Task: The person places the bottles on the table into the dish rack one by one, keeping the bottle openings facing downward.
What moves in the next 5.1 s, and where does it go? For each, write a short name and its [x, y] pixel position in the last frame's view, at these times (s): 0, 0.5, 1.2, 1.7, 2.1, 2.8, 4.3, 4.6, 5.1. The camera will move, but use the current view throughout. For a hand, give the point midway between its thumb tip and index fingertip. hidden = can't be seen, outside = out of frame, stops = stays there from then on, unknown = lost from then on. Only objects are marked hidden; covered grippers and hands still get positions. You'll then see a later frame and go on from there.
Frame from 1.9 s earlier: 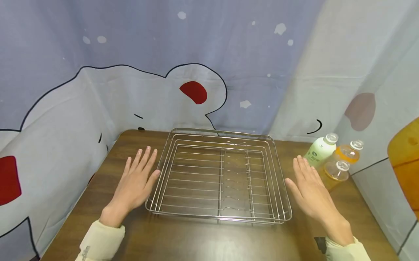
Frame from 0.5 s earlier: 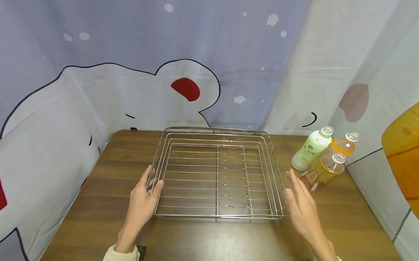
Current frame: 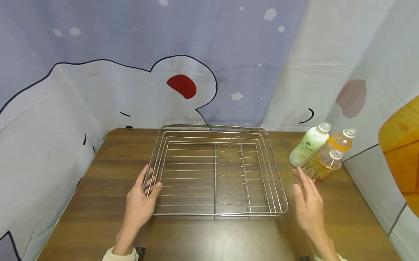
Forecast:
bottle with yellow and red label: [320, 167] [320, 167] [320, 167] [320, 167] [319, 166] [319, 167] [325, 162] [320, 154] [282, 153]
right hand: [293, 173] [329, 173] [322, 169] [315, 167] [312, 166] [310, 166] [312, 162] [306, 156] [273, 157]

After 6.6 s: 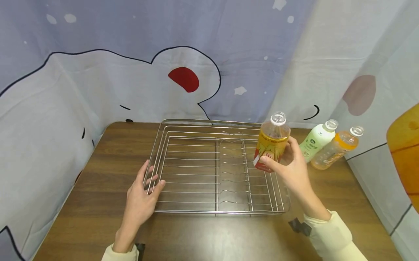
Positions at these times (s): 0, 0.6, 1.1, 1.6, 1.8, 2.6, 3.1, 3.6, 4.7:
bottle with yellow and red label: [271, 144] [272, 136] [279, 130] [281, 125] [280, 125] [275, 123] [271, 123] [270, 123] [267, 126]
right hand: [265, 146] [268, 139] [274, 134] [279, 128] [279, 128] [278, 126] [274, 125] stops

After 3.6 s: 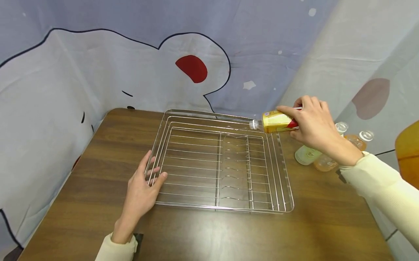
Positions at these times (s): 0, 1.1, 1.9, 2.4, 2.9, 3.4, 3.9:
bottle with yellow and red label: [278, 121] [275, 124] [270, 126] [268, 127] [266, 129] stops
right hand: [281, 121] [280, 123] [274, 124] [272, 125] [269, 127] [269, 125] [266, 125]

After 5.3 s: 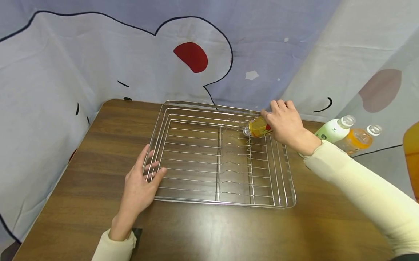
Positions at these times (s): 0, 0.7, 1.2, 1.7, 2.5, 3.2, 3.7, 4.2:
right hand: [266, 120] [265, 119] [264, 117] [278, 116] [309, 123] [322, 138] [333, 145] [353, 153]

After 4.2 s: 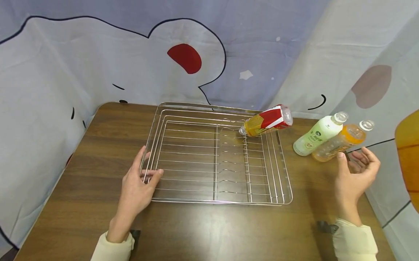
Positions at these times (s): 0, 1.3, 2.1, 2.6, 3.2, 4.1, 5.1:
clear bottle with orange label: [341, 142] [341, 142] [341, 142] [339, 141] [340, 141] [347, 150] [335, 157]
right hand: [347, 149] [318, 147] [336, 148] [329, 144] [325, 143] [331, 151] [318, 160]

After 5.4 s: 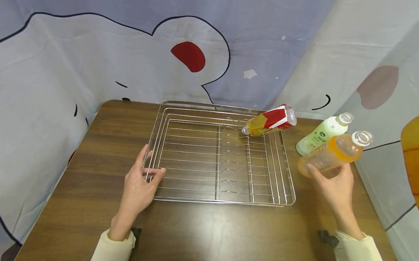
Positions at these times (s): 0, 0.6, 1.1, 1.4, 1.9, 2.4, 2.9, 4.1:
clear bottle with orange label: [332, 154] [328, 142] [320, 135] [312, 134] [303, 135] [299, 133] [295, 132] [287, 137]
right hand: [312, 159] [312, 150] [308, 145] [306, 143] [301, 141] [301, 137] [300, 136] [294, 137]

